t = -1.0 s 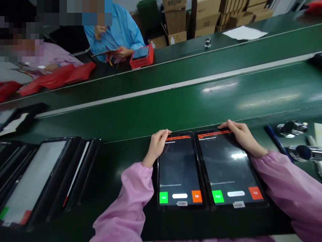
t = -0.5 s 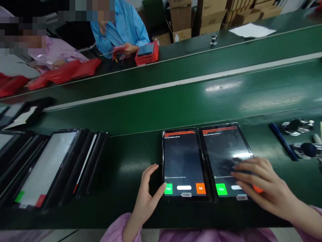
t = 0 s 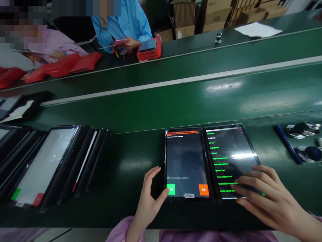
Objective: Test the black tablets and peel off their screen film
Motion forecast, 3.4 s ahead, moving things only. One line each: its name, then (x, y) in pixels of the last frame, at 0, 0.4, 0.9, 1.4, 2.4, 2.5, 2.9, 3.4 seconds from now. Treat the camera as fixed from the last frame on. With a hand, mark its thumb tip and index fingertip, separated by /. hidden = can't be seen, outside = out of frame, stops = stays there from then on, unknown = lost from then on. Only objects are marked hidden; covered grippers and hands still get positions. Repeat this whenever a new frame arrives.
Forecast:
left hand: (164, 187)/(158, 170) (174, 145)/(173, 137) (173, 143)/(174, 137) (172, 144)/(174, 139) (170, 134)/(164, 125) (173, 137)/(166, 125) (173, 137)/(166, 125) (176, 138)/(169, 125)
right hand: (242, 196)/(235, 192) (211, 140)/(210, 134) (212, 139)/(210, 137) (212, 138)/(209, 138) (240, 132)/(237, 120) (240, 135)/(237, 120) (239, 138)/(237, 120) (240, 133)/(239, 120)

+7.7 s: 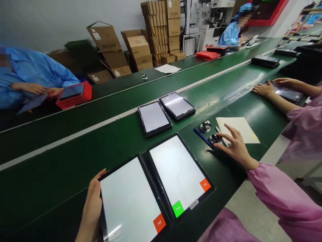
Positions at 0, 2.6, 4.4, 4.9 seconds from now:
left hand: (98, 175)/(105, 171) (148, 163)/(151, 157) (137, 239)/outside unknown
right hand: (215, 142)/(215, 135) (202, 184)/(211, 202) (186, 174)/(175, 175) unknown

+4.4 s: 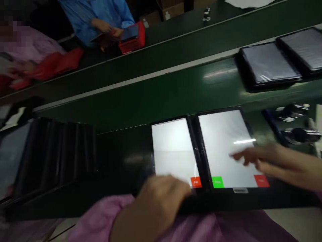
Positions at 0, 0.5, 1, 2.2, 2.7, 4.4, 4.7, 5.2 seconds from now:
black tablet: (230, 149) (230, 149) (230, 149) (230, 149) (230, 149) hidden (229, 149) (225, 153)
black tablet: (175, 155) (175, 155) (175, 155) (176, 147) (176, 149) (169, 159) (172, 155) (170, 159)
clear screen film: (174, 171) hidden hidden (165, 110) (166, 120) hidden hidden hidden

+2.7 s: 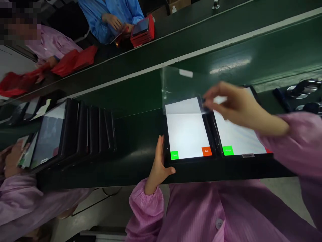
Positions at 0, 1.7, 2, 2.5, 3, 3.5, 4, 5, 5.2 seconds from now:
black tablet: (241, 124) hidden (239, 128) (235, 132) (233, 132) (238, 127) stops
black tablet: (188, 128) (180, 141) (184, 131) (184, 133) (183, 130) (185, 135) stops
left hand: (173, 169)/(160, 135) (174, 165)/(148, 148) (150, 107)/(156, 107) (168, 95)/(170, 104) (170, 97)/(169, 105) (161, 134)/(157, 129) (170, 156)/(161, 143) (168, 115)/(169, 109) (170, 115)/(171, 113)

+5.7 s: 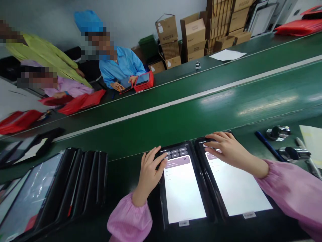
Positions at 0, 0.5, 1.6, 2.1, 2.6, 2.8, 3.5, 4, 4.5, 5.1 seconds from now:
black tablet: (234, 176) (234, 176) hidden hidden hidden (232, 106) stops
black tablet: (182, 184) (182, 184) (183, 182) (183, 189) (165, 119) (204, 113) stops
clear screen film: hidden hidden hidden hidden hidden hidden (230, 175) (248, 216) (238, 191) (229, 170)
left hand: (165, 161)/(167, 155) (153, 143)/(159, 141) (157, 160)/(156, 151) (160, 184)/(162, 183) (150, 121)/(157, 123) (157, 123)/(158, 124) (219, 200)/(214, 180) outside unknown
right hand: (208, 146)/(205, 146) (232, 127)/(221, 124) unknown

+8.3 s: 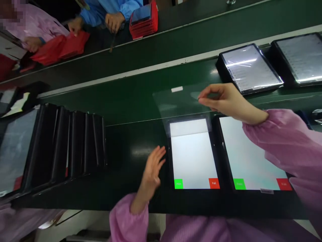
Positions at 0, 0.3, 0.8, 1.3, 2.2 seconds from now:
clear screen film: (182, 110) (189, 97) (192, 101) (185, 112) (188, 136)
left hand: (159, 179)/(160, 147) (191, 193)/(163, 170) (193, 189)/(166, 164) (194, 185)/(166, 164) (194, 194)/(166, 168)
right hand: (196, 103)/(199, 104) (202, 94)/(210, 93) (210, 101)/(217, 100) (201, 111)/(205, 110) (213, 139)/(215, 140)

